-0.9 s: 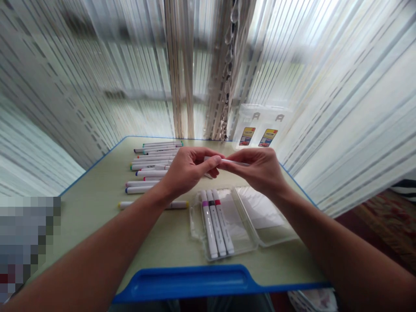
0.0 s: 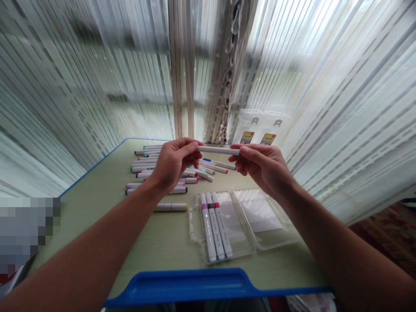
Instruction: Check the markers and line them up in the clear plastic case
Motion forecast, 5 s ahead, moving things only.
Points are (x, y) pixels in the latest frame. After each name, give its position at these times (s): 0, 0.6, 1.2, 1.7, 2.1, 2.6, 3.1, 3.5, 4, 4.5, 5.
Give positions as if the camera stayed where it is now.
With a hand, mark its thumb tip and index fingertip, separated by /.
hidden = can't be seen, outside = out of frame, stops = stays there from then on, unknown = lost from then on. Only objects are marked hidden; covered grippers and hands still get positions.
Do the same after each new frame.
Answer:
white marker with dark cap: (218, 151) (219, 151) (225, 146) (225, 150) (223, 155) (228, 162) (226, 161) (220, 156) (215, 154) (217, 152) (227, 146)
left hand: (201, 145)/(204, 147) (207, 146)/(210, 150) (208, 149)/(213, 145) (212, 152)/(215, 150) (217, 158)/(214, 156) (225, 168)/(224, 164) (217, 160)/(222, 161) (205, 153)/(210, 153) (199, 149)/(202, 150) (201, 147)/(203, 148) (211, 151)/(215, 144)
right hand: (239, 149)/(232, 148) (233, 155)/(232, 149) (244, 143)/(243, 143) (241, 146)/(240, 146) (232, 155)/(234, 153) (221, 169)/(228, 165) (222, 165)/(226, 163) (225, 165)/(225, 156) (227, 162)/(225, 154) (238, 149)/(233, 148) (249, 141)/(245, 141)

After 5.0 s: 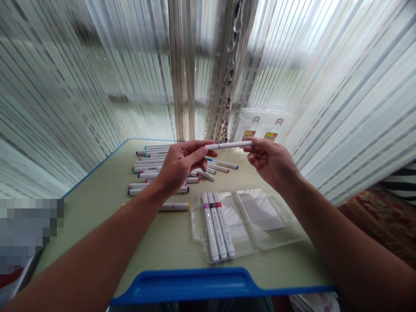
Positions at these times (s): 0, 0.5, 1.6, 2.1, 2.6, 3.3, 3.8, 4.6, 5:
white marker with dark cap: (229, 146) (231, 148) (228, 162) (224, 161) (219, 154) (219, 153) (226, 148) (227, 153) (223, 156)
left hand: (212, 151)/(216, 144) (216, 154)/(218, 150) (225, 164)/(222, 162) (221, 158)/(224, 159) (206, 149)/(209, 151) (203, 148)/(206, 150) (208, 145)/(215, 146) (215, 155)/(216, 152) (220, 158)/(215, 158)
right hand: (251, 140)/(247, 140) (251, 140)/(247, 141) (224, 166)/(229, 162) (225, 163)/(227, 162) (231, 158)/(229, 154) (238, 153)/(230, 151) (245, 142)/(240, 146) (242, 144)/(242, 151) (233, 155)/(234, 156)

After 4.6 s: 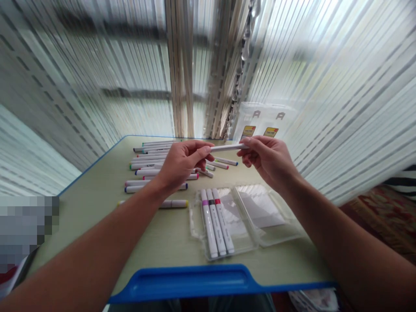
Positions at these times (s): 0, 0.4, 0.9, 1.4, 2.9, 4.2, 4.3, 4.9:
white marker with dark cap: (226, 148) (221, 152) (225, 160) (223, 154) (225, 142) (226, 151) (226, 153) (227, 161)
left hand: (214, 150)/(215, 148) (219, 153)/(214, 154) (227, 162)/(224, 161) (217, 152)/(219, 154) (204, 141)/(212, 140) (217, 153)/(215, 152) (220, 156)/(216, 155) (223, 161)/(225, 162)
right hand: (242, 139)/(242, 147) (232, 150)/(233, 151) (221, 165)/(225, 163) (227, 156)/(227, 156) (248, 137)/(243, 137) (234, 150)/(234, 150) (231, 153)/(231, 152) (220, 165)/(227, 165)

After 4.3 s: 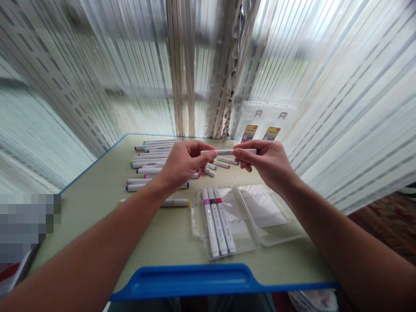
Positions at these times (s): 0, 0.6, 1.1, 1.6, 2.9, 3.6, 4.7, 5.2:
white marker with dark cap: (228, 152) (228, 160) (218, 149) (217, 148) (215, 149) (231, 159) (233, 167) (234, 168)
left hand: (222, 155)/(218, 154) (225, 160)/(226, 161) (206, 141)/(204, 144) (203, 133)/(198, 143) (219, 141)/(220, 142) (239, 172)/(238, 158) (239, 180)/(244, 163) (240, 182)/(245, 164)
right hand: (233, 152)/(233, 151) (222, 164)/(228, 164) (231, 153)/(227, 155) (236, 151)/(226, 149) (217, 180)/(223, 178) (221, 170)/(224, 167) (226, 168)/(225, 166) (226, 168)/(225, 167)

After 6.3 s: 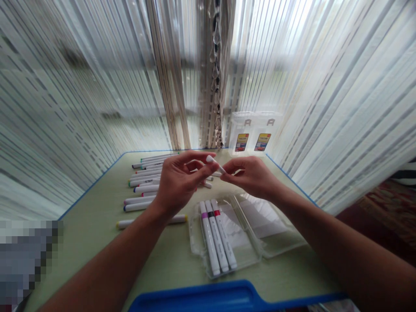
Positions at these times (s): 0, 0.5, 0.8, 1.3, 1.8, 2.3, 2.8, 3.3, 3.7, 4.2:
white marker with dark cap: (216, 166) (224, 156) (228, 162) (215, 177) (216, 178) (218, 180) (218, 181) (220, 178) (222, 175) (225, 172)
left hand: (220, 168)/(215, 157) (214, 167)/(209, 163) (222, 178)/(222, 176) (216, 180)/(219, 178) (217, 179)/(220, 178) (216, 179)/(221, 176) (214, 179)/(221, 176) (219, 181)/(222, 177) (218, 184)/(223, 182) (220, 184)/(222, 185)
right hand: (221, 177)/(220, 177) (233, 151)/(234, 153) (228, 160)/(229, 158) (215, 187)/(209, 180) (215, 187)/(212, 181) (214, 189)/(212, 180) (215, 189)/(212, 181) (217, 188)/(214, 181) (218, 186)/(217, 177) (220, 184)/(221, 175)

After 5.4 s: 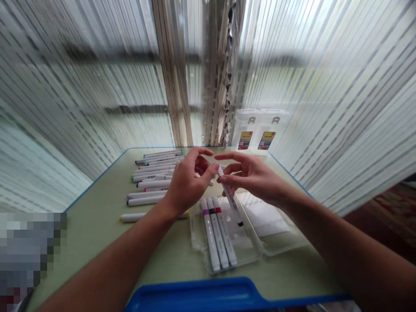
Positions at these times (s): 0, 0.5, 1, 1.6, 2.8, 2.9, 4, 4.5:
white marker with dark cap: (229, 195) (227, 185) (232, 220) (231, 224) (234, 232) stops
white marker with pink tip: hidden (213, 170) (213, 170) (213, 170) (213, 170) (213, 170) (227, 168) (214, 149)
left hand: (220, 166)/(215, 159) (264, 250)/(255, 235) (249, 270)/(252, 254) (242, 263)/(248, 253) (222, 206)/(225, 208) (215, 189)/(217, 191) (226, 170)/(224, 172) (210, 139)/(199, 138)
right hand: (218, 183)/(213, 163) (224, 195)/(221, 183) (220, 201)/(219, 190) (222, 212)/(219, 201) (227, 179)/(227, 183) (229, 177)/(228, 180) (234, 164)/(233, 170) (227, 156)/(221, 159)

